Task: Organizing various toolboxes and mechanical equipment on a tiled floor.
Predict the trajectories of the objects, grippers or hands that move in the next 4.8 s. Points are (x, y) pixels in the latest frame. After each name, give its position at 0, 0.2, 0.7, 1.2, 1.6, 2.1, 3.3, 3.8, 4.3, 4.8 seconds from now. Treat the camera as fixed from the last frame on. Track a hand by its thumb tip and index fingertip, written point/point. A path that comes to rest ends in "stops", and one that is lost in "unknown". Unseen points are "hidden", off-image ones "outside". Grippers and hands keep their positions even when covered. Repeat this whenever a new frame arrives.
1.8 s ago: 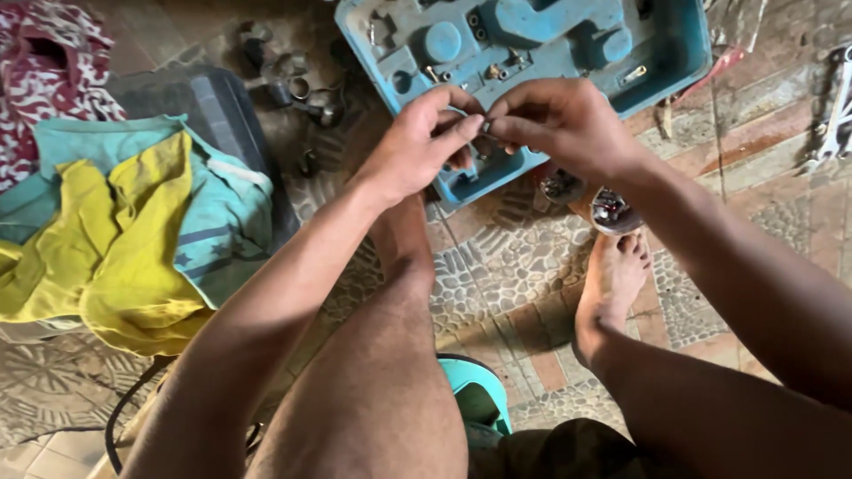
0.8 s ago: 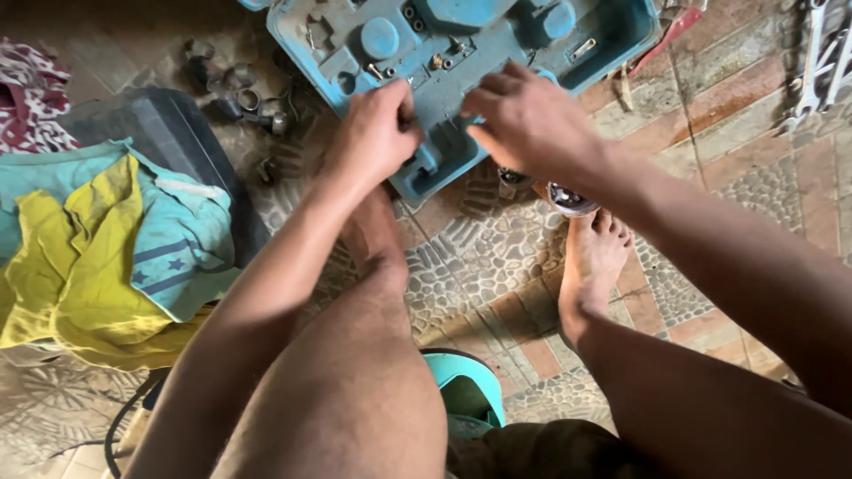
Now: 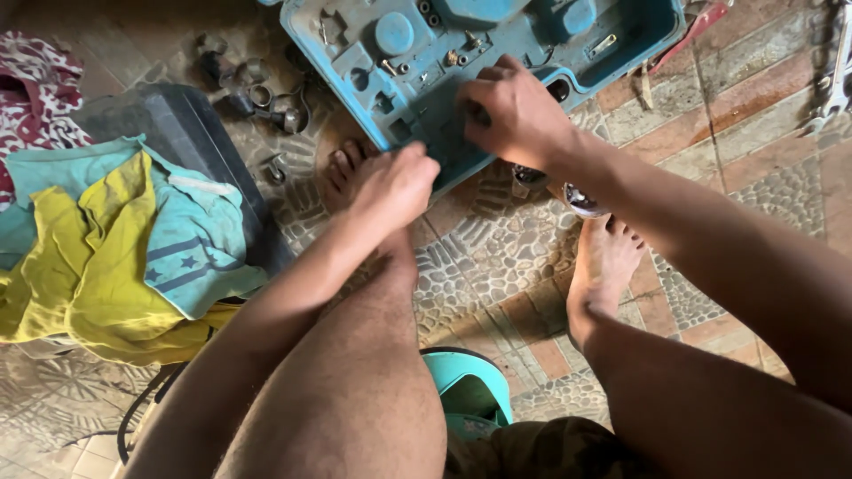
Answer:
short brass bolt with nut: hidden hidden (420, 102) (540, 162) (623, 167) (629, 170) (604, 168) (600, 174) (612, 182) (606, 177)
left hand: (420, 169)/(421, 175) (414, 122)/(417, 121) (436, 107)/(427, 104) (562, 169)/(553, 164) (604, 185)/(598, 179) (618, 182)/(624, 169) (604, 178)/(594, 168) (587, 180)/(589, 170) (606, 194)/(602, 205) (601, 167)/(597, 189)
right hand: (472, 126)/(468, 108) (480, 88)/(480, 86) (479, 58)/(481, 27) (586, 93)/(579, 77) (637, 190)/(629, 173) (631, 183)/(617, 184) (620, 169)/(603, 185) (609, 181)/(606, 194) (601, 212)/(623, 194) (598, 210)/(616, 185)

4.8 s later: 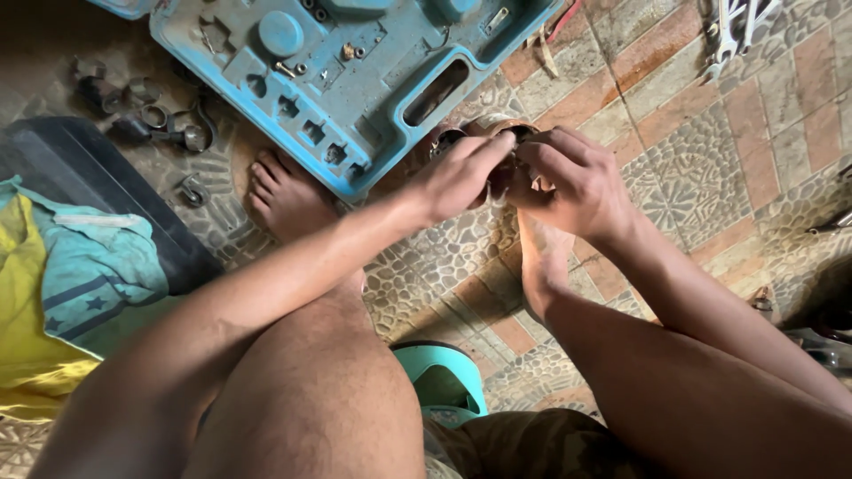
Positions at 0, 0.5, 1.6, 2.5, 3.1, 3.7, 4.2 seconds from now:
short brass bolt with nut: (514, 152) (522, 156) (523, 156) (527, 145) (532, 139) (520, 152) (517, 136)
left hand: (508, 142)/(512, 164) (517, 157)/(508, 183) (518, 159)/(523, 171) (526, 160)/(512, 151) (530, 153)/(527, 146) (521, 144)/(512, 176) (515, 134)/(511, 150)
right hand: (511, 185)/(520, 158) (524, 168)/(532, 155) (523, 177)/(528, 158) (532, 146)/(515, 171) (542, 133)/(530, 163) (522, 171)/(525, 156) (524, 144)/(508, 168)

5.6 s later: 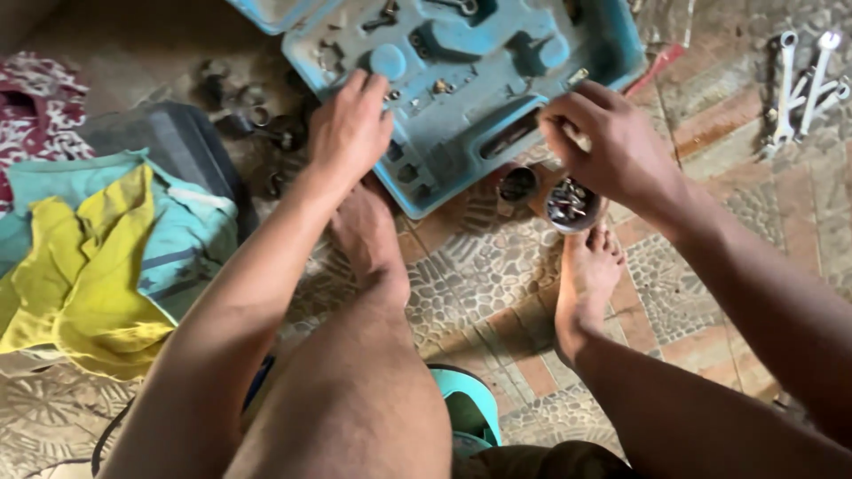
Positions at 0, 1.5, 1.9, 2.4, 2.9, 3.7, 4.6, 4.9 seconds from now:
left hand: (391, 112)/(380, 91) (402, 99)/(402, 107) (403, 102)/(400, 109) (495, 180)/(494, 173) (493, 175)/(488, 170) (483, 173)/(486, 167) (516, 149)/(512, 154) (392, 38)/(383, 0)
right hand: (545, 125)/(548, 118) (428, 64)/(432, 57) (421, 69)/(420, 62) (445, 79)/(430, 69) (445, 85)/(446, 77) (529, 180)/(530, 166) (591, 201)/(583, 188) (591, 170)/(586, 163)

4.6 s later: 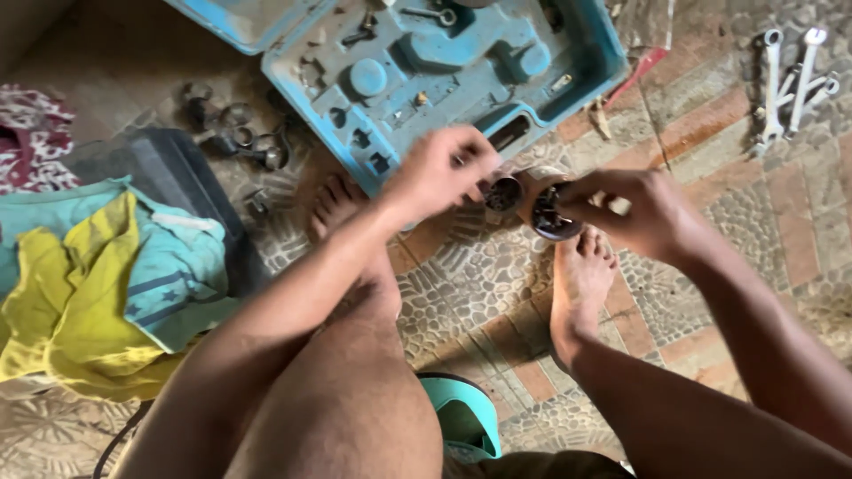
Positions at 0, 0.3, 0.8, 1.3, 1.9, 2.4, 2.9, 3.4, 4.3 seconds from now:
grey grinding disc: (473, 3) (473, 3) (473, 3) (473, 3) (473, 3) (473, 3) (473, 3) (473, 3) (709, 13)
metal eye bolt: (433, 16) (433, 16) (433, 16) (448, 6) (316, 166) (344, 166) (264, 210) stops
dark metal fitting: (361, 32) (365, 29) (373, 24) (381, 19) hidden hidden (244, 203) stops
left hand: (496, 160)/(493, 164) (369, 52)/(357, 16) (367, 29)/(364, 1) (381, 24)/(379, 8) (281, 164)/(287, 146) (316, 170)/(320, 154) (464, 201)/(472, 185) (458, 43)/(450, 26) (391, 6)/outside
right hand: (574, 209)/(565, 196) (572, 178)/(567, 171) (460, 14)/outside (436, 22)/outside (319, 160)/(311, 146) (323, 154)/(321, 141) (565, 194)/(559, 192) (534, 41)/(540, 36) (738, 41)/(737, 58)

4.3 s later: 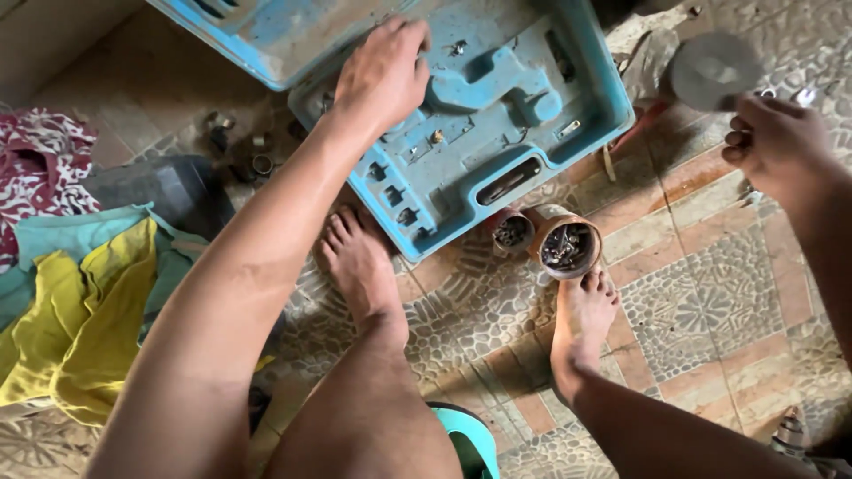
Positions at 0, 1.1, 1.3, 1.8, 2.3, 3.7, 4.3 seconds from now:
grey grinding disc: (715, 72) (692, 65) stops
small white plastic cylinder: (413, 33) (413, 33) (413, 33) (413, 33) (413, 33) (414, 110) (303, 193)
left hand: (422, 54)/(419, 40) (326, 164)/(324, 159) (328, 166)/(325, 161) (415, 151)/(401, 128) (444, 162)/(435, 149) (414, 104)/(416, 93) (299, 186)/(296, 175)
right hand: (742, 97)/(741, 113) (488, 60)/(489, 46) (462, 58)/(459, 40) (449, 95)/(447, 105) (459, 148)/(460, 142) (557, 228)/(560, 227) (460, 166)/(461, 161)

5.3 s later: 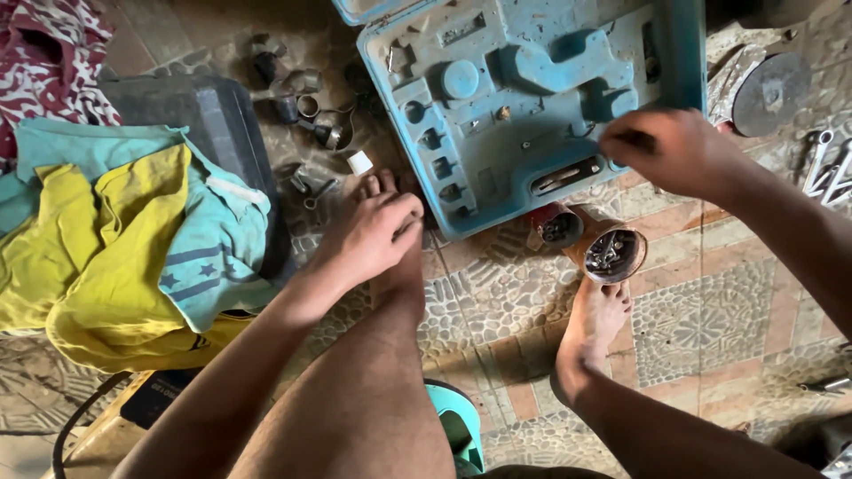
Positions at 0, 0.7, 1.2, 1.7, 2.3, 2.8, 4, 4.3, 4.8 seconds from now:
small silver metal plate: (641, 132) (641, 132) (641, 132) hidden hidden (664, 154) (597, 196) (578, 199) (616, 199)
left hand: (417, 221)/(411, 217) (400, 136)/(397, 128) (363, 36)/(350, 31) (350, 41)/(321, 22) (360, 22)/(343, 9) (357, 6)/outside (353, 2)/outside (374, 39)/(356, 27) (286, 160)/(294, 134)
right hand: (606, 151)/(605, 140) (671, 185)/(668, 179) (680, 163)/(653, 135) (649, 169)/(647, 138) (638, 172)/(638, 144) (648, 163)/(653, 159) (603, 200)/(600, 188) (587, 215)/(581, 194) (711, 251)/(701, 226)

